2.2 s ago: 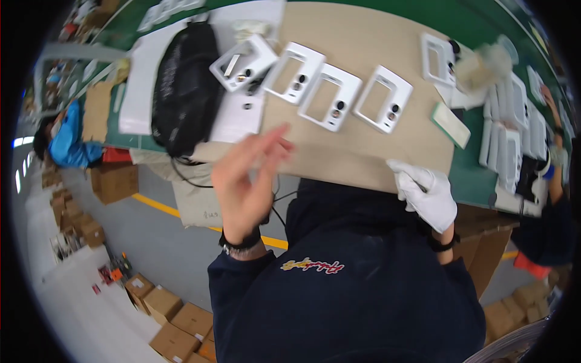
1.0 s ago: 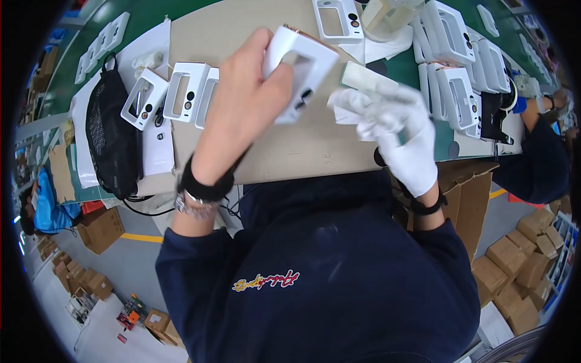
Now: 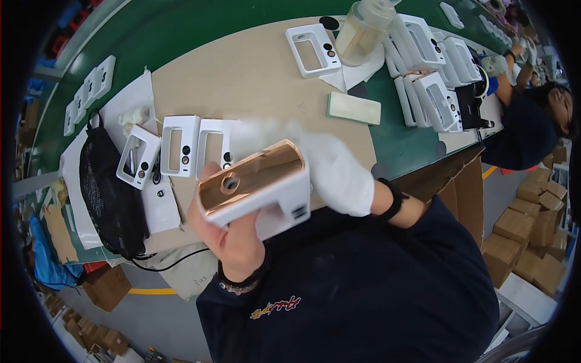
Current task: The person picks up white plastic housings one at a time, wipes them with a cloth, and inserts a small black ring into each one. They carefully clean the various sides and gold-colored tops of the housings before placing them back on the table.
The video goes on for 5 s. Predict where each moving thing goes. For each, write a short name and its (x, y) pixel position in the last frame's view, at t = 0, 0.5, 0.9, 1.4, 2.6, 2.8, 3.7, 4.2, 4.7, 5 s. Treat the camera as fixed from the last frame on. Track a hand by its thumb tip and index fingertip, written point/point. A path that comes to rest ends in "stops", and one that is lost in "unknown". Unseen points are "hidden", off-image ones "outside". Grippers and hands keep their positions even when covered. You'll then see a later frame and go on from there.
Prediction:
white plastic housing with gold top: (261, 192) (251, 133) (271, 131) (260, 125) (325, 159) (317, 156) (320, 139) (289, 146) (261, 140) (290, 121)
white wiping cloth: (277, 136) (310, 148) (317, 146) (297, 130) (306, 93) (324, 102) (292, 112) (318, 107) (309, 186) (308, 189)
left hand: (252, 193)/(246, 172) (239, 146)/(237, 140) (280, 139)/(267, 144) (261, 131)/(260, 135) (271, 120)/(305, 152) (260, 124)/(302, 150) (297, 163)/(291, 142) (250, 145)/(266, 107) (204, 163)/(224, 108) (229, 137)/(259, 113)
right hand: (295, 161)/(282, 138) (313, 140)/(292, 128) (328, 116)/(326, 93) (308, 116)/(302, 83) (300, 91)/(275, 74) (326, 81)/(306, 78) (299, 143)/(304, 121) (282, 141)/(290, 121) (318, 182)/(287, 159) (325, 161)/(314, 129)

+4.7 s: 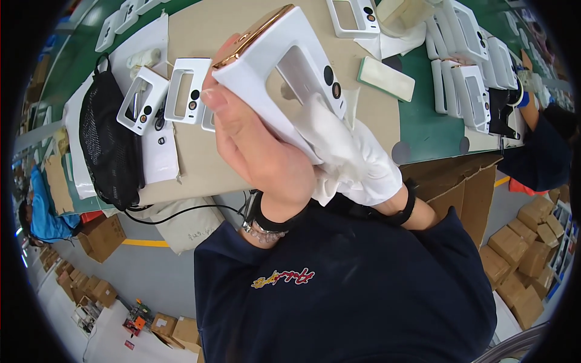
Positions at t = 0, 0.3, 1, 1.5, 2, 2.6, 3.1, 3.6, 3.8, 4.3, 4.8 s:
white plastic housing with gold top: (283, 83) (319, 72) (281, 80) (292, 70) (284, 77) (324, 94) (361, 127) (355, 146) (354, 146) (311, 113) (286, 87)
white wiping cloth: (329, 150) (328, 153) (467, 134) outside outside (454, 33) (389, 89) (403, 146) (400, 175) (387, 109) (379, 157)
left hand: (206, 100)/(243, 44) (244, 78)/(283, 60) (154, 115)/(280, 6) (220, 52)/(293, 23) (210, 54)/(288, 30) (261, 55)/(330, 45) (331, 59)/(379, 66) (333, 86)/(386, 88) (324, 82)/(383, 86) (242, 82)/(324, 45) (215, 99)/(268, 49)
right hand: (342, 146)/(308, 115) (354, 123)/(345, 86) (497, 101)/(477, 100) outside outside outside (405, 110)/(392, 82) (393, 162)/(373, 134) (419, 180)/(395, 156) (388, 119)/(391, 55) (369, 171)/(374, 116)

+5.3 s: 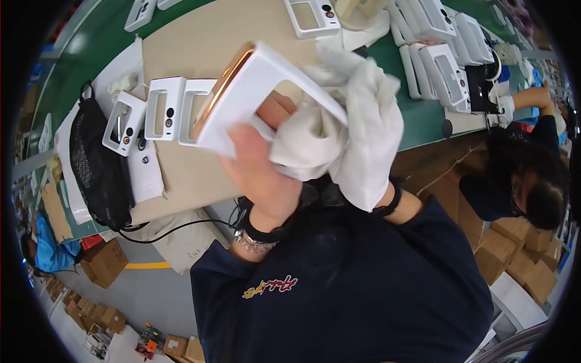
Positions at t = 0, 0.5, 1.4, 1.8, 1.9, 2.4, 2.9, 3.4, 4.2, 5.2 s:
white plastic housing with gold top: (263, 104) (301, 122) (316, 181) (327, 126) (327, 114) (310, 75) (299, 55) (313, 73) (318, 116) (330, 176)
white wiping cloth: (313, 132) (322, 55) (268, 79) (505, 17) (491, 1) outside outside outside outside (325, 65)
left hand: (223, 117)/(255, 82) (218, 111)/(267, 80) (266, 113)/(320, 100) (276, 103)/(314, 79) (270, 100)/(313, 75) (250, 89)/(278, 72) (224, 79)/(260, 62) (226, 91)/(266, 59) (246, 77)/(318, 59) (251, 108)/(330, 79)
right hand: (373, 84)/(369, 62) (318, 86)/(310, 60) (316, 147)/(298, 117) unknown

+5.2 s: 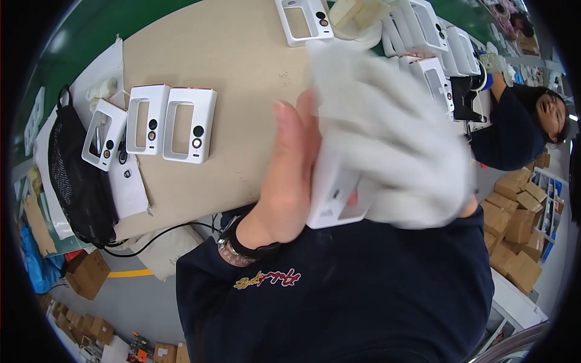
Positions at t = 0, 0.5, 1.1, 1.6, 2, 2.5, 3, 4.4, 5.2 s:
white plastic housing with gold top: (334, 186) (399, 140) outside outside outside outside outside hidden hidden
white plastic housing with gold top: (189, 124) (189, 124) (189, 124) (189, 124) (215, 106) (335, 165) (292, 167) (279, 113) (256, 101)
white wiping cloth: (340, 77) (324, 144) (398, 153) (387, 160) (390, 170) (392, 102) (324, 101) (372, 89) (253, 93)
left hand: (267, 111)/(334, 90) (208, 130)/(125, 31) outside (164, 90)/(180, 51) (208, 113)/(216, 74) (340, 144)/(330, 95) (300, 149)/(279, 85) (256, 95)/(231, 55) (145, 138)/(199, 80)
right hand: (375, 149)/(355, 102) (345, 90)/(328, 124) (419, 121)/(399, 143) (409, 129)/(391, 148) (431, 145)/(406, 154) (375, 99)/(369, 68) (326, 135)/(325, 108) (406, 112)/(408, 71) (279, 195)/(260, 160)

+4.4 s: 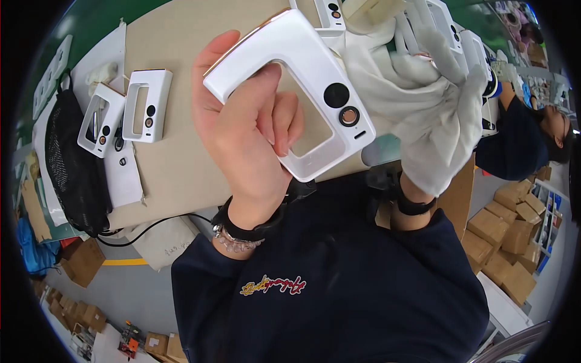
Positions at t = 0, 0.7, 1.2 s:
white plastic housing with gold top: (290, 95) (268, 82) (279, 95)
white wiping cloth: (386, 82) (265, 74) (310, 143)
left hand: (268, 75)/(245, 34) (149, 112)/(210, 58) (175, 105)/(241, 64)
right hand: (419, 108)/(424, 67) (283, 181)/(266, 142) (323, 122)/(308, 106)

